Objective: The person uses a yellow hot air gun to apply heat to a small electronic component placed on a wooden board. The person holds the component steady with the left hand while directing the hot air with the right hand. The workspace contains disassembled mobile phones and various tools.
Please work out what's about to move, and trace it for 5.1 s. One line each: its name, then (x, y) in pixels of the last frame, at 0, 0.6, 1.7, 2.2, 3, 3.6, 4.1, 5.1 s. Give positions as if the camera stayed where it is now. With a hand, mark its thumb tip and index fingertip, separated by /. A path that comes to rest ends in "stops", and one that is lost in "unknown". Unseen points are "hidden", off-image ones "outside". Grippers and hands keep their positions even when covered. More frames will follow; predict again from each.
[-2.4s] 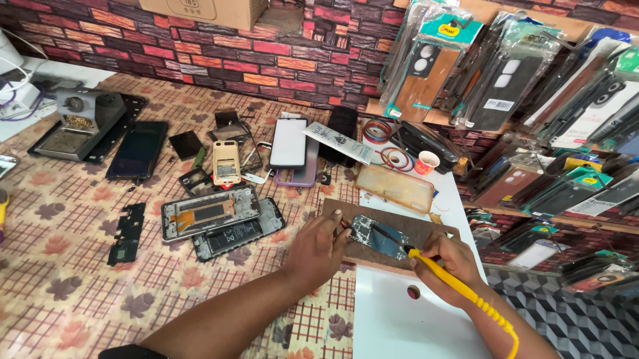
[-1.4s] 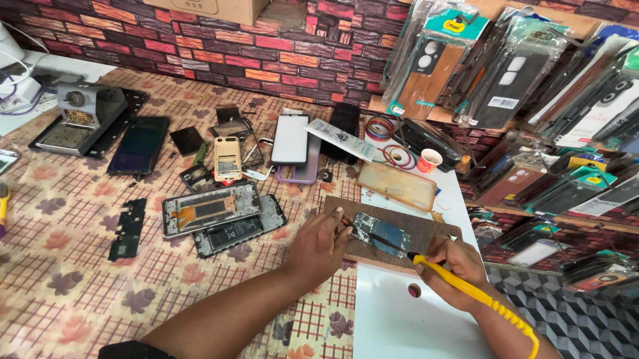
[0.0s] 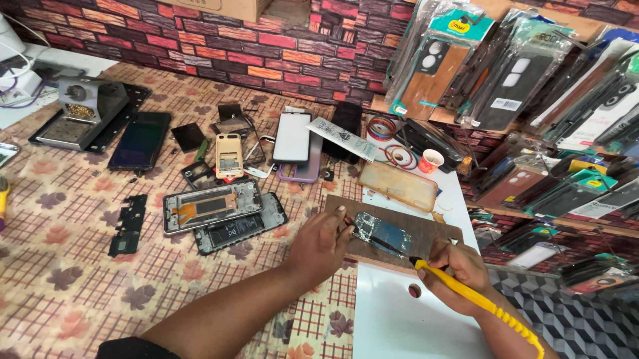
small blue phone circuit board: (381, 234) (382, 235) (381, 236) (381, 235) (381, 235) (381, 235) (381, 235) (368, 236)

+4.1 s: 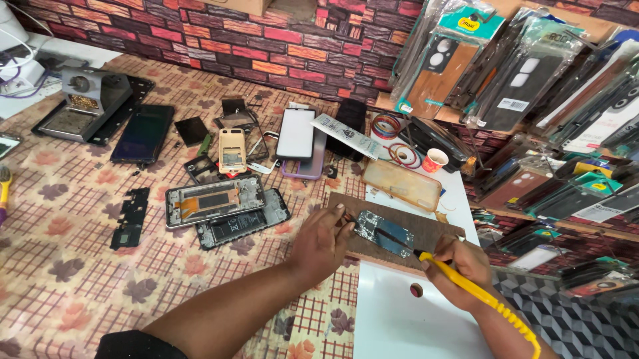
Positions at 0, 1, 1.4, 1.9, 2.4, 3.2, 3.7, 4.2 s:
yellow soldering iron: (454, 276) (443, 279) (439, 283) (433, 281) (433, 283) (434, 278) (447, 241) (448, 224)
small blue phone circuit board: (384, 233) (371, 234) (370, 234) (368, 231) (367, 231) (365, 233) stops
left hand: (349, 227)/(339, 211) (346, 224)/(340, 204) (344, 221)/(335, 200) (338, 215)/(325, 200) (333, 210)/(316, 196) (336, 211)/(324, 196) (336, 212)/(325, 198) (338, 215)/(327, 200)
right hand: (424, 262)/(442, 259) (414, 262)/(431, 259) (410, 266)/(426, 263) (406, 265)/(420, 262) (406, 267)/(418, 261) (408, 264)/(424, 259) (419, 242)/(430, 232) (423, 223)/(435, 217)

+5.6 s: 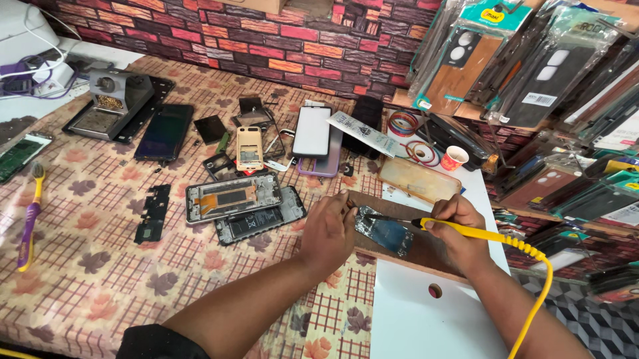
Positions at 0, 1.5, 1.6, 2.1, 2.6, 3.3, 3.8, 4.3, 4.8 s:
yellow soldering iron: (459, 229) (455, 236) (455, 237) (452, 240) (458, 234) (463, 235) (462, 238) stops
right hand: (433, 226)/(444, 221) (426, 231)/(439, 228) (426, 232)/(438, 228) (421, 235)/(438, 232) (431, 226)/(443, 223) (434, 229)/(449, 228) (432, 230)/(447, 230) stops

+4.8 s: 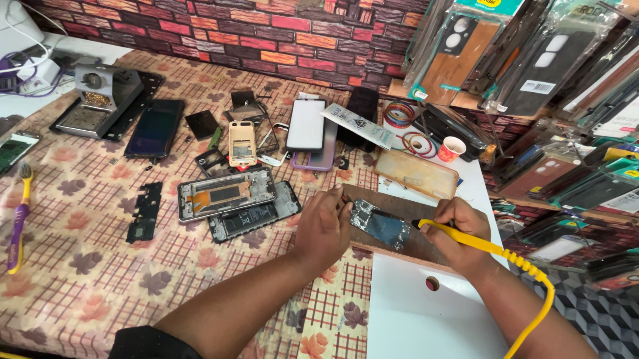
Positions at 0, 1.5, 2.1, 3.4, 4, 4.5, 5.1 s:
yellow soldering iron: (456, 234) (450, 241) (448, 243) (444, 246) (446, 247) (444, 248) (454, 234)
right hand: (427, 226)/(442, 226) (420, 232)/(439, 231) (420, 232)/(438, 232) (417, 234)/(435, 233) (416, 233)/(436, 234) (416, 235)/(434, 234) (425, 224)/(441, 226)

